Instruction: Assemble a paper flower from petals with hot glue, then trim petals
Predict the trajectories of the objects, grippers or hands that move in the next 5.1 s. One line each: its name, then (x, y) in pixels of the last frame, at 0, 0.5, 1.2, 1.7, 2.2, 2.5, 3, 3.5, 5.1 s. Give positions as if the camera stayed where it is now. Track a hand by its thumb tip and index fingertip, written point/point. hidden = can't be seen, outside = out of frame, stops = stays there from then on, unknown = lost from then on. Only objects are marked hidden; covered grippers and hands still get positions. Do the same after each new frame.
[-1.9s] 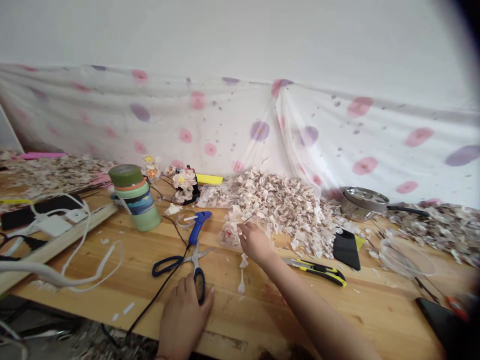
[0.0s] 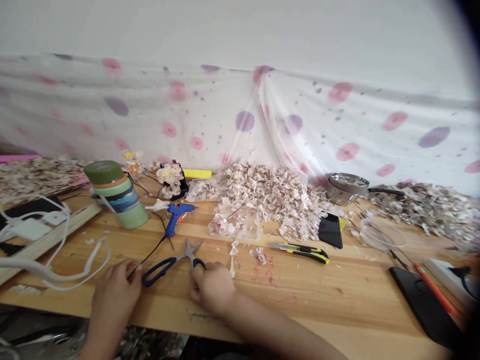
blue-handled scissors: (187, 256) (187, 259) (187, 259) (188, 259) (187, 260) (188, 260) (188, 260) (184, 255) (201, 244)
left hand: (138, 265)/(136, 264) (163, 265)/(160, 264) (177, 265)/(172, 269) (176, 264)/(171, 271) (177, 264)/(171, 271) (178, 266)/(172, 271) (175, 268)/(169, 272) (162, 261)/(166, 262) (175, 222)/(173, 221)
right hand: (192, 288)/(194, 283) (191, 290)/(195, 284) (194, 288)/(196, 282) (192, 289)/(198, 272) (187, 281)/(188, 283) (199, 276)/(196, 277) (199, 276)/(195, 275) (202, 269)/(197, 264) (212, 256)/(207, 254)

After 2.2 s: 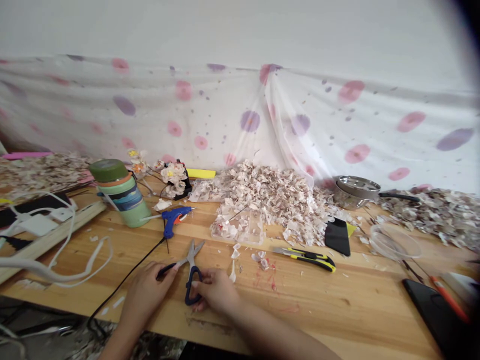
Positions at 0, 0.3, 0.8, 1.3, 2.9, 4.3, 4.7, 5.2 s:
blue-handled scissors: (188, 261) (189, 261) (189, 262) (185, 256) (202, 246) (198, 246) (199, 245) (225, 237)
blue hot glue gun: (172, 217) (172, 217) (172, 217) (172, 217) (179, 218) (180, 209) stops
left hand: (177, 266)/(172, 272) (179, 268)/(173, 272) (175, 269)/(170, 273) (162, 262)/(166, 262) (177, 222)/(175, 221) (180, 218)/(177, 212) (167, 226)/(165, 220) (179, 243)/(186, 231)
right hand: (187, 284)/(188, 286) (200, 279)/(197, 280) (199, 279)/(196, 277) (202, 272)/(198, 266) (213, 260)/(208, 257) (211, 261)/(206, 259) (210, 261)/(206, 260) (240, 253)/(232, 252)

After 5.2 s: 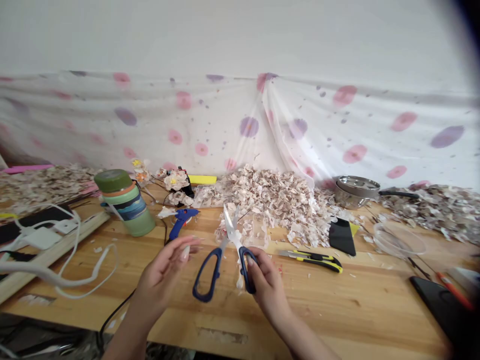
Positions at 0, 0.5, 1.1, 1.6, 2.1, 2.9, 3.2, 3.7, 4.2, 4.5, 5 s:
blue-handled scissors: (231, 241) (264, 278) (270, 303) (279, 301) (279, 300) (283, 308) (282, 307) (283, 304) (280, 304) stops
left hand: (189, 249)/(193, 237) (252, 290)/(264, 310) (274, 329)/(276, 325) (273, 316)/(277, 298) (273, 310)/(272, 296) (276, 315)/(277, 308) (279, 317)/(283, 312) (278, 313)/(279, 309) (273, 313)/(273, 305) (272, 313)/(272, 306) (271, 309)/(269, 303)
right hand: (248, 257)/(240, 256) (291, 300)/(277, 295) (297, 325)/(283, 320) (307, 301)/(301, 287) (287, 276)/(279, 274) (291, 288)/(280, 286) (286, 295)/(282, 300) (284, 288)/(279, 295) (288, 280)/(284, 285) (286, 279)/(284, 283) (281, 287)/(290, 286)

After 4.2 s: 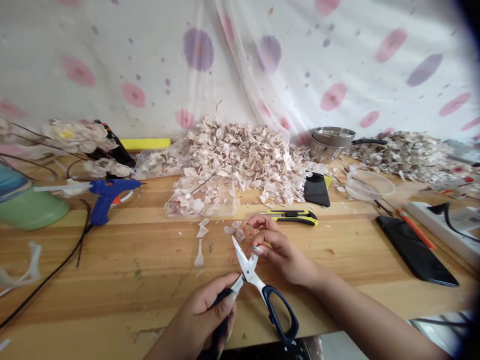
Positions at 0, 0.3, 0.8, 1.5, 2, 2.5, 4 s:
right hand: (256, 248)/(252, 253) (254, 246)/(251, 251) (248, 256)/(261, 252) (255, 248)/(263, 257) (257, 239)/(266, 253) (266, 230)/(263, 236) (254, 247)/(265, 262)

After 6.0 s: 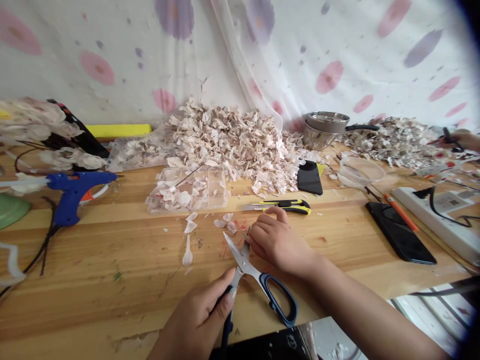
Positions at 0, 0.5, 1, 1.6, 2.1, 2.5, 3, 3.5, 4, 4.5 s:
blue-handled scissors: (244, 268) (244, 269) (243, 272) (242, 272) (244, 270) (245, 274) (244, 278) (245, 272) (245, 269) (247, 274)
left hand: (233, 289)/(237, 267) (234, 289)/(238, 267) (228, 294)/(237, 273) (225, 295)/(235, 272) (235, 290)/(240, 270) (229, 295)/(237, 275) (226, 299)/(238, 277) (234, 290)/(240, 270) (237, 283)/(237, 269) (236, 290)/(242, 272)
right hand: (248, 235)/(254, 244) (252, 234)/(256, 246) (253, 228)/(266, 246) (256, 223)/(262, 243) (251, 234)/(260, 245) (254, 232)/(264, 246) (255, 226)/(264, 245) (249, 236)/(261, 242) (250, 232)/(257, 240) (255, 234)/(264, 246)

